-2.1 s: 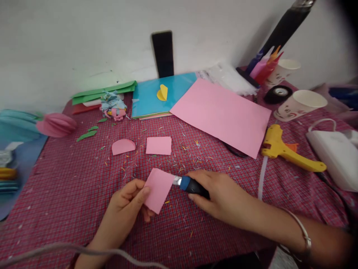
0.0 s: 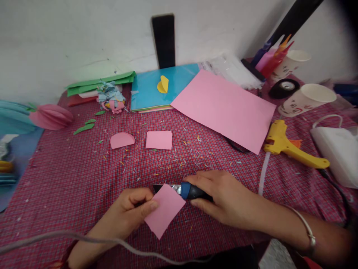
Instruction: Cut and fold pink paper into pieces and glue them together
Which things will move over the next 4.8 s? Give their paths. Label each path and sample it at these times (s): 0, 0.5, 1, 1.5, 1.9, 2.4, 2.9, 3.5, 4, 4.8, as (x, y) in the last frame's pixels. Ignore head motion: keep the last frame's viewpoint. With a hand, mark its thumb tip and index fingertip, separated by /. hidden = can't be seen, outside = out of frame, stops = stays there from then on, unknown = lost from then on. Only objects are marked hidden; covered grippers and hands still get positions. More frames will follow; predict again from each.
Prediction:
blue and black utility knife: (193, 191) (220, 166) (231, 169) (251, 175) stops
folded pink paper piece: (164, 210) (163, 212) (176, 174) (184, 174) (178, 189) stops
stack of pink paper rectangles: (159, 140) (159, 140) (159, 140) (161, 138) (168, 140) (170, 163) (171, 157) (173, 153) (167, 148) (176, 149)
left hand: (161, 201)/(148, 219) (157, 203)/(144, 221) (143, 157)/(142, 163) (155, 142)/(156, 137) (169, 142)/(169, 142) (158, 145)/(190, 172) (167, 145)/(185, 154) (170, 156)/(180, 154) (169, 159)/(175, 148) (171, 157)/(176, 146)
right hand: (194, 199)/(183, 186) (219, 171)/(213, 161) (177, 175)/(180, 173) (185, 171)/(189, 170) (187, 152)/(188, 150) (183, 155)/(193, 160) (188, 150)/(196, 155) (194, 159)/(187, 151) (190, 146)/(191, 144) (191, 148)/(188, 148)

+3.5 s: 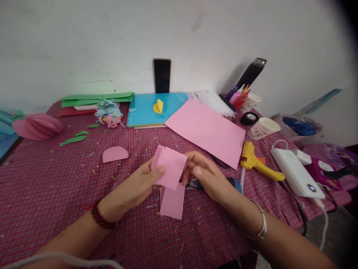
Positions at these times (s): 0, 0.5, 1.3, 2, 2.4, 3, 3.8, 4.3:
folded pink paper piece: (172, 202) (172, 202) (172, 202) (172, 202) (172, 202) (175, 198) (174, 185) (178, 186)
stack of pink paper rectangles: (169, 167) (164, 162) (171, 163) (173, 162) (162, 160) (157, 145) stops
left hand: (167, 168)/(174, 167) (166, 171)/(169, 162) (167, 170)/(170, 161) (168, 165)/(173, 158) (163, 163)/(165, 158) (175, 191)/(164, 190) (171, 179)/(169, 180) (170, 182)/(171, 181)
right hand: (187, 171)/(180, 165) (183, 160)/(183, 159) (184, 162)/(181, 163) (186, 161)/(182, 160) (185, 160)/(181, 159) (186, 176)/(185, 181) (180, 192)/(179, 184) (179, 191)/(180, 186)

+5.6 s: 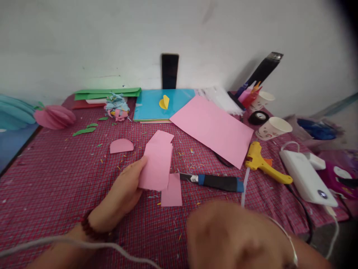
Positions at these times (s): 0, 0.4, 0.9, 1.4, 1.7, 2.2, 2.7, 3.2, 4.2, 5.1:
folded pink paper piece: (156, 167) (161, 169) (166, 174) (165, 175) (166, 177) (169, 180) (175, 192) (130, 191) (122, 187) (122, 187)
folded pink paper piece: (172, 192) (172, 192) (172, 192) (172, 192) (172, 192) (172, 192) (172, 190) (172, 189) (174, 172) (174, 197)
left hand: (150, 158)/(155, 161) (153, 162)/(159, 166) (160, 171)/(162, 168) (160, 171)/(161, 167) (162, 172)/(162, 168) (157, 174)/(155, 170) (154, 174)/(164, 176) (128, 184)/(129, 186) (163, 176)/(159, 187) (173, 189)/(173, 186)
right hand: outside (181, 171)/(188, 175) (173, 175)/(171, 172) (174, 172)/(177, 173) (175, 176)/(171, 171) (178, 176)/(167, 170) (178, 181)/(173, 185) (178, 184)/(167, 175) (181, 172)/(187, 178) (177, 173)/(179, 182)

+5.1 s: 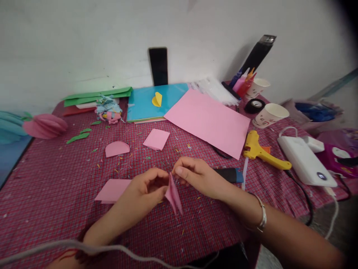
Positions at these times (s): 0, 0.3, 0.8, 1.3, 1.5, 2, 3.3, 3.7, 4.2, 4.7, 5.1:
folded pink paper piece: (173, 194) (182, 212) stops
folded pink paper piece: hidden hidden hidden (178, 162) (177, 159) (172, 170) (195, 141) (196, 139) (191, 141) (177, 155) (178, 161)
left hand: (171, 187)/(172, 184) (174, 191)/(178, 181) (162, 143)/(152, 143) (170, 160)/(176, 159) (171, 160)/(177, 149) (167, 158)/(176, 155) (157, 140)/(153, 142) (159, 139)/(154, 141) (143, 121)/(137, 126) (172, 155)/(168, 151) (173, 154)/(173, 150)
right hand: (174, 171)/(177, 179) (173, 179)/(169, 176) (177, 176)/(171, 179) (186, 160)/(181, 156) (184, 160)/(189, 169) (175, 175)/(190, 180) (197, 141)/(194, 140) (197, 140)/(193, 135) (197, 140)/(194, 139) (192, 145)/(187, 151) (192, 150)/(187, 166)

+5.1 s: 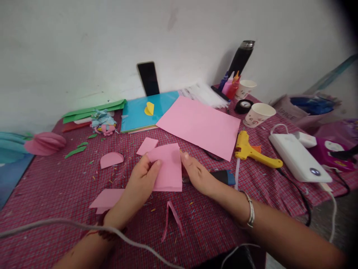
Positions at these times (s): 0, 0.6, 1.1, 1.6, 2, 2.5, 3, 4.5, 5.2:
folded pink paper piece: (106, 200) (106, 200) (106, 200) (106, 200) (106, 200) (106, 200) (106, 200) (140, 165) hidden
stack of pink paper rectangles: (148, 146) (148, 146) (151, 145) (149, 148) (162, 159) (151, 152) (149, 162) (153, 166) (152, 167)
folded pink paper piece: (166, 167) (173, 175) (176, 164) (177, 163) (178, 164) (179, 164) (178, 163) hidden hidden
left hand: (162, 161)/(164, 157) (169, 170)/(164, 179) (153, 151)/(148, 142) (144, 146)/(143, 146) (155, 159)/(153, 158) (147, 151)/(143, 150) (135, 163)/(138, 162) (147, 164)/(145, 164) (146, 158)/(147, 158)
right hand: (177, 157)/(175, 172) (178, 159)/(169, 155) (181, 159)/(175, 156) (180, 157)/(172, 155) (173, 169)/(169, 162) (179, 157)/(176, 155) (185, 161)/(177, 155) (164, 152)/(159, 153) (156, 165)/(156, 166)

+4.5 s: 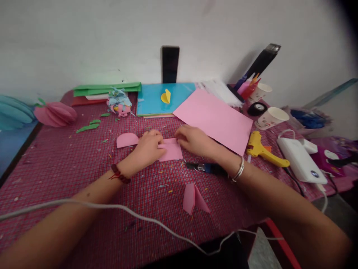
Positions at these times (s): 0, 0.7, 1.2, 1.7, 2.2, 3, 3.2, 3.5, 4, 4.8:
stack of pink paper rectangles: (172, 152) (170, 154) (173, 153) (68, 170) (69, 174) stops
folded pink paper circle: (127, 140) (127, 140) (127, 140) (124, 143) (127, 141) (129, 169) (124, 164) (123, 165) (131, 171) hidden
left hand: (165, 150)/(163, 150) (165, 145)/(164, 145) (168, 153)/(168, 148) (75, 171)/(75, 160) (88, 154)/(96, 147) (110, 160)/(119, 159) (106, 158)/(114, 159) (107, 157)/(115, 156) (129, 164)/(126, 168) (72, 164)/(68, 168)
right hand: (184, 141)/(178, 141) (174, 152)/(174, 153) (180, 143)/(179, 141) (136, 147)/(124, 146) (126, 135)/(131, 149) (125, 152)/(122, 176) (136, 144)/(125, 163) (135, 167)/(130, 164) (142, 167)/(144, 168) (156, 183)/(150, 184)

